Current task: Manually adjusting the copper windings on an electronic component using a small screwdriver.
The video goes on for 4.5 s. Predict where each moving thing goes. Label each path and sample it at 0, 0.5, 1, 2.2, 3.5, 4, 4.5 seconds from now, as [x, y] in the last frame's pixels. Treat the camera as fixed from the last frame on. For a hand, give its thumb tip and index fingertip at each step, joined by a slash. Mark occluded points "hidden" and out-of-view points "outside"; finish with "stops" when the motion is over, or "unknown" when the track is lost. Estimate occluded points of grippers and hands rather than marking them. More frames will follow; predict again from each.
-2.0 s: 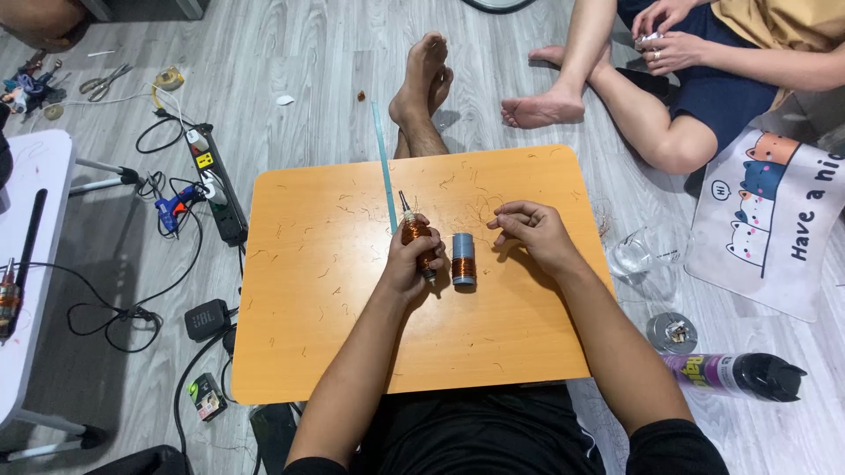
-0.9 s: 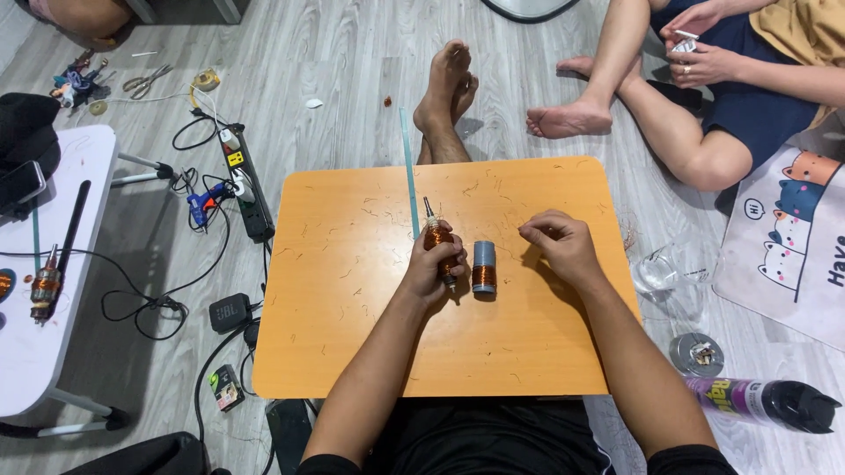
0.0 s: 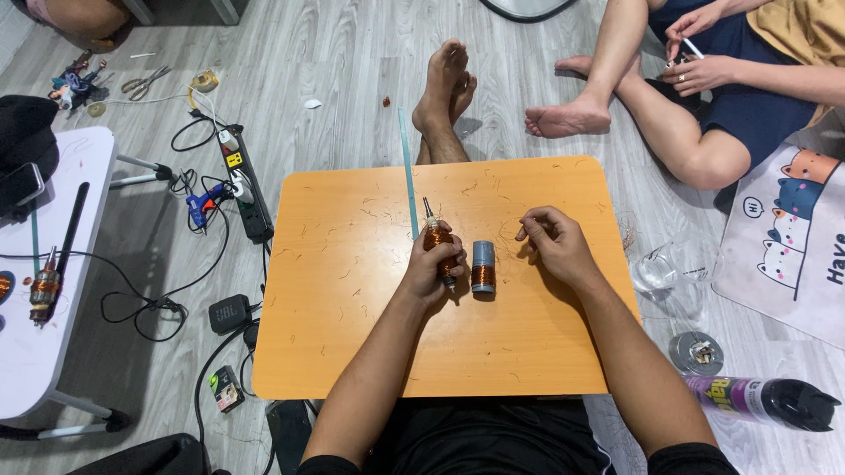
copper-wound motor armature: [438, 244] [438, 245] [439, 245] [462, 246] [435, 246] stops
left hand: [457, 248]/[446, 227] [456, 248]/[446, 227] [456, 248]/[446, 229] [478, 251]/[469, 231] [453, 246]/[441, 225] stops
right hand: [528, 220]/[524, 220] [527, 220]/[522, 216] [528, 222]/[519, 211] [547, 234]/[541, 226] [528, 222]/[524, 212] [539, 219]/[528, 210] [536, 216]/[529, 201]

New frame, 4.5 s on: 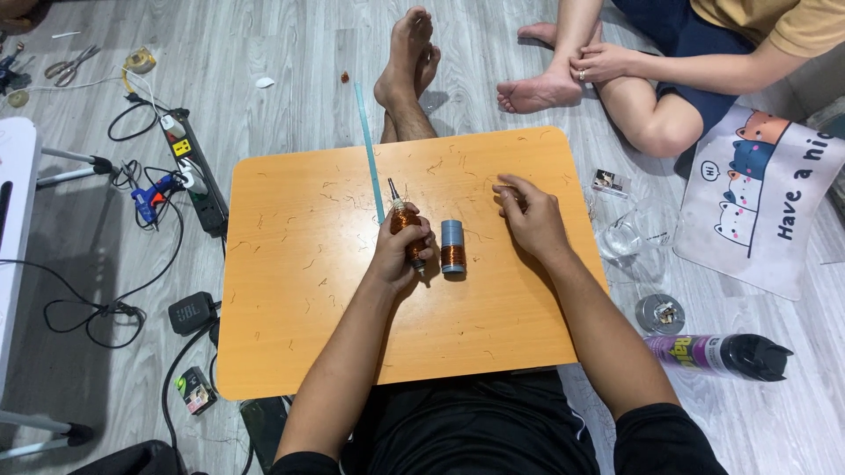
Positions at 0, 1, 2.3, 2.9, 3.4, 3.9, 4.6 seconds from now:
right hand: [508, 195]/[500, 179] [503, 193]/[505, 172] [509, 189]/[499, 191] [506, 193]/[499, 174] [515, 207]/[488, 202] [482, 223]/[486, 237] [504, 204]/[510, 222]

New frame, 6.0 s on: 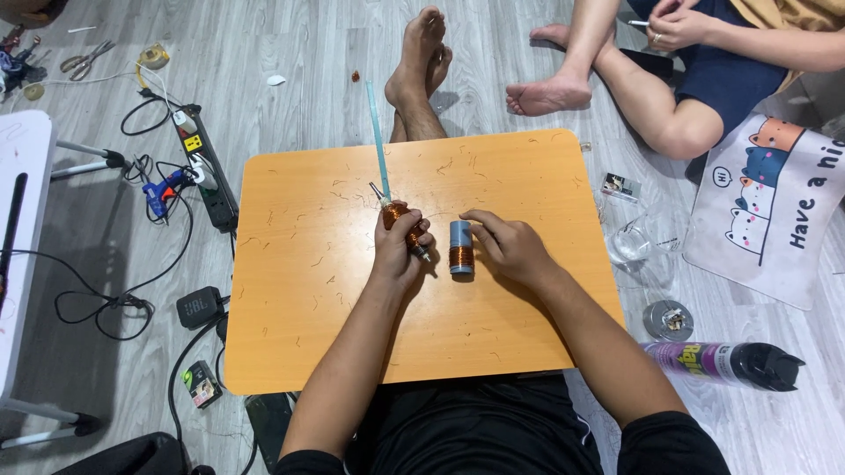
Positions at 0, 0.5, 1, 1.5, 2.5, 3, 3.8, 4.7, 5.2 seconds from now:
copper-wound motor armature: [401, 226] [411, 228] [425, 237] [427, 241] [437, 243] [435, 237] [426, 234] stops
left hand: [420, 215]/[400, 205] [435, 219]/[416, 202] [445, 232]/[442, 209] [454, 246]/[441, 228] [464, 251]/[449, 232] [461, 249]/[445, 226] [449, 239]/[434, 216] [450, 236]/[437, 217] [443, 228]/[434, 220]
right hand: [474, 226]/[463, 215] [479, 223]/[468, 224] [488, 216]/[482, 229] [485, 219]/[477, 229] [471, 246]/[474, 266] [469, 235]/[465, 235] [469, 245]/[462, 242] [475, 227]/[474, 224] [487, 212]/[487, 211]

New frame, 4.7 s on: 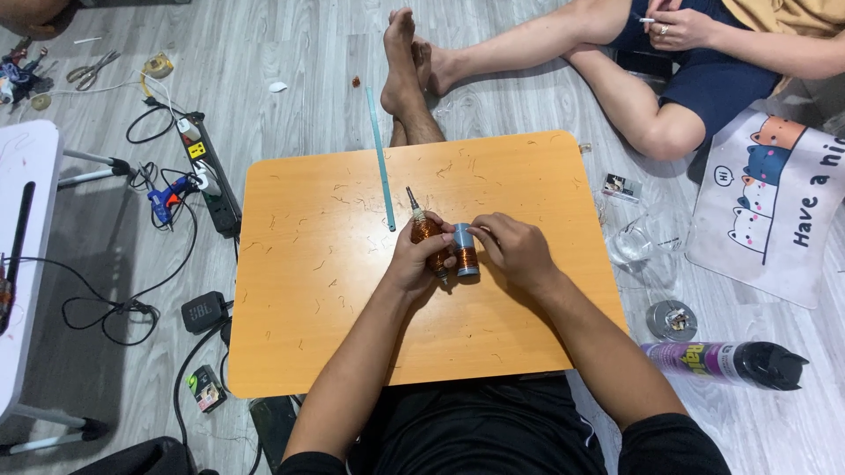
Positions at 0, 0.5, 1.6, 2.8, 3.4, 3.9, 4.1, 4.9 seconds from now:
copper-wound motor armature: [428, 236] [426, 238] [437, 242] [433, 243] [442, 252] stops
left hand: [450, 238]/[436, 220] [443, 231]/[434, 222] [458, 242]/[449, 224] [453, 252]/[448, 226] [460, 269]/[472, 228] [452, 259]/[460, 221] [451, 259]/[458, 223] [459, 260]/[462, 225]
right hand: [474, 230]/[474, 227] [487, 214]/[487, 213] [485, 223]/[483, 223] [486, 222]/[482, 219] [499, 219]/[484, 211] [489, 221]/[478, 203] [487, 218]/[476, 208] [476, 223]/[469, 211]

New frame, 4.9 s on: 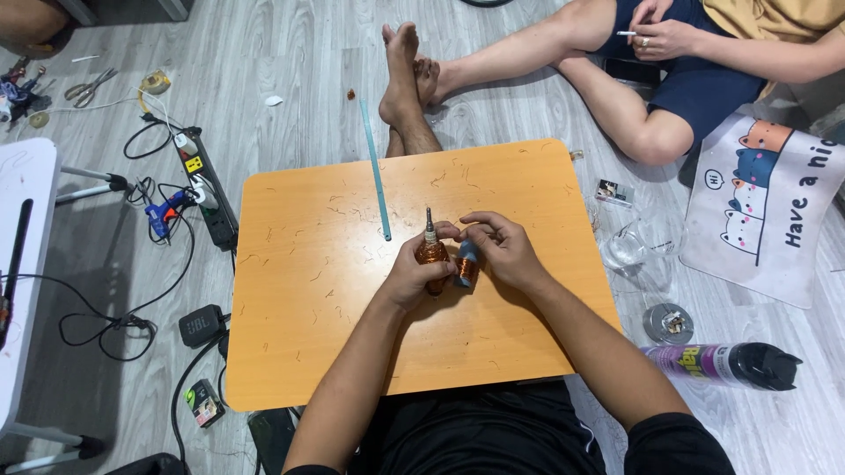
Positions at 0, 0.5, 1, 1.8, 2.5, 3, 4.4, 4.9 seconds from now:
right hand: [469, 231]/[462, 218] [479, 221]/[473, 217] [474, 226]/[467, 221] [475, 224]/[469, 228] [471, 224]/[470, 222] [468, 241]/[464, 237] [468, 239]/[467, 237] [474, 234]/[474, 233]

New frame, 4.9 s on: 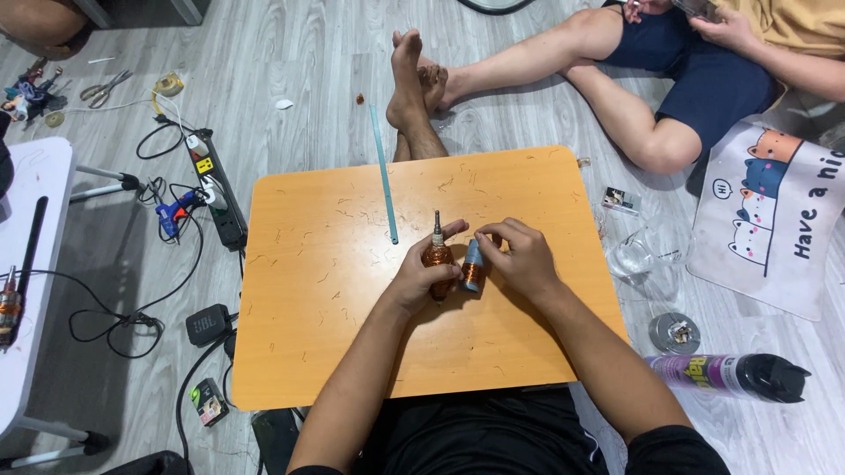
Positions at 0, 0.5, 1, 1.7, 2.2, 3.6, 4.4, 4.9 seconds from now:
left hand: [456, 271]/[460, 222] [449, 260]/[451, 220] [450, 255]/[452, 229] [456, 268]/[464, 236] [444, 253]/[449, 222] [451, 261]/[458, 231] stops
right hand: [481, 239]/[480, 238] [493, 224]/[492, 224] [496, 221]/[494, 219] [488, 224]/[490, 222] [483, 228]/[475, 226] [480, 230]/[473, 222] [477, 236]/[466, 224] [481, 233]/[479, 231]

